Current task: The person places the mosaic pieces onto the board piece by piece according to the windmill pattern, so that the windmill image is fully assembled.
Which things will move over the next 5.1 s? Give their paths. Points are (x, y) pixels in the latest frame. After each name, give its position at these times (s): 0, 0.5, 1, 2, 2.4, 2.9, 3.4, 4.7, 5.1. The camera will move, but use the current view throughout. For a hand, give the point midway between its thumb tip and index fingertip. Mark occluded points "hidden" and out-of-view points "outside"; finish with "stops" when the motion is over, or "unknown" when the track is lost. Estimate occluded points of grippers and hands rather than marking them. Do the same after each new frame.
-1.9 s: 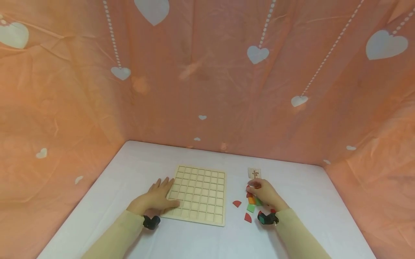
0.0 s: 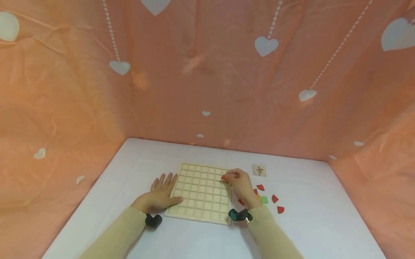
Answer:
red quarter-circle mosaic piece: (224, 178) (206, 174) stops
red quarter-circle mosaic piece: (261, 188) (261, 188) (261, 188) (261, 188) (261, 188) (261, 188) (260, 187) (242, 179) (219, 181)
right hand: (223, 175) (204, 172) (201, 174) (203, 176) (232, 176) (256, 182) (257, 187) (241, 180) (218, 181)

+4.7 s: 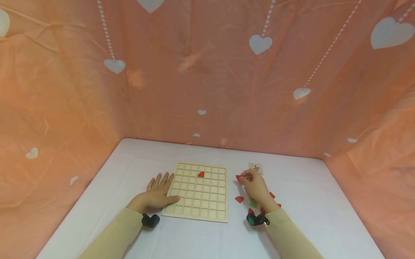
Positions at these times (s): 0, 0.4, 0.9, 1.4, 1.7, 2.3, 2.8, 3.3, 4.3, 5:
red quarter-circle mosaic piece: (239, 178) (216, 180) (201, 177) stops
red quarter-circle mosaic piece: (239, 199) (239, 199) (239, 199) (239, 199) (239, 199) (239, 199) (239, 199) (239, 199) (239, 198) (225, 185)
right hand: (238, 178) (215, 180) (200, 178) (198, 179) (198, 180) (211, 179) (234, 193) (235, 198) (235, 200) (223, 183)

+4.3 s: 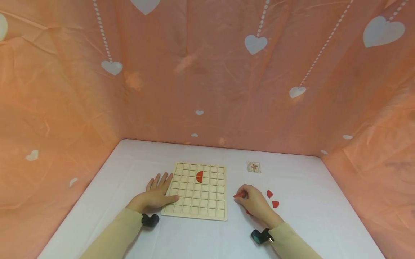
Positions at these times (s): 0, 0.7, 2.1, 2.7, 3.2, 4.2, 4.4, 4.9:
red quarter-circle mosaic piece: (237, 196) (223, 184) (206, 181) stops
right hand: (234, 198) (222, 182) (203, 181) (225, 180) (264, 188) (273, 205) stops

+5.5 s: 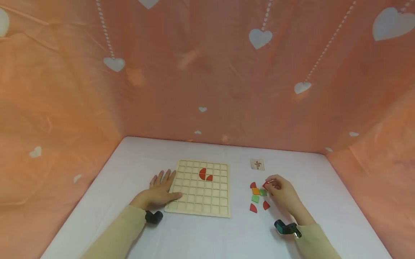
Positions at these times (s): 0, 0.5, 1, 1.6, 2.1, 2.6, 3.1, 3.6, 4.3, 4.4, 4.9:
red quarter-circle mosaic piece: (266, 185) (240, 180) (221, 179) (217, 178) stops
right hand: (263, 185) (237, 179) (218, 177) (213, 177) (213, 177) (212, 178) (214, 180) (241, 181) (263, 197) (263, 200) (262, 206)

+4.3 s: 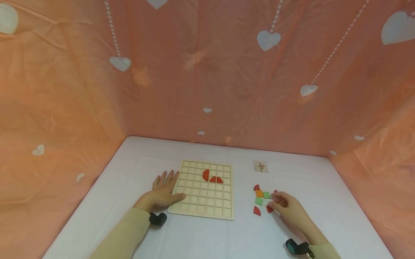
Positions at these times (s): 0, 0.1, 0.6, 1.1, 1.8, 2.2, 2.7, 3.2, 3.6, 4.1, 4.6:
red quarter-circle mosaic piece: (269, 209) (269, 209) (270, 207) (269, 206) (262, 199) (244, 191) (212, 183) (198, 182) stops
right hand: (267, 199) (267, 202) (266, 208) (266, 208) (260, 201) (242, 192) (211, 185) (197, 182) (194, 182) (194, 183) (203, 181)

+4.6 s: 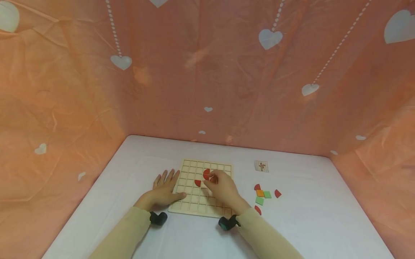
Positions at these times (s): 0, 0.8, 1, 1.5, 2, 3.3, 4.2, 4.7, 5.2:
red quarter-circle mosaic piece: (258, 210) (258, 210) (258, 210) (257, 210) (257, 208) (226, 183) (205, 183) stops
right hand: (204, 180) (250, 201) (252, 206) (253, 209) (253, 210) (224, 180) (203, 182) stops

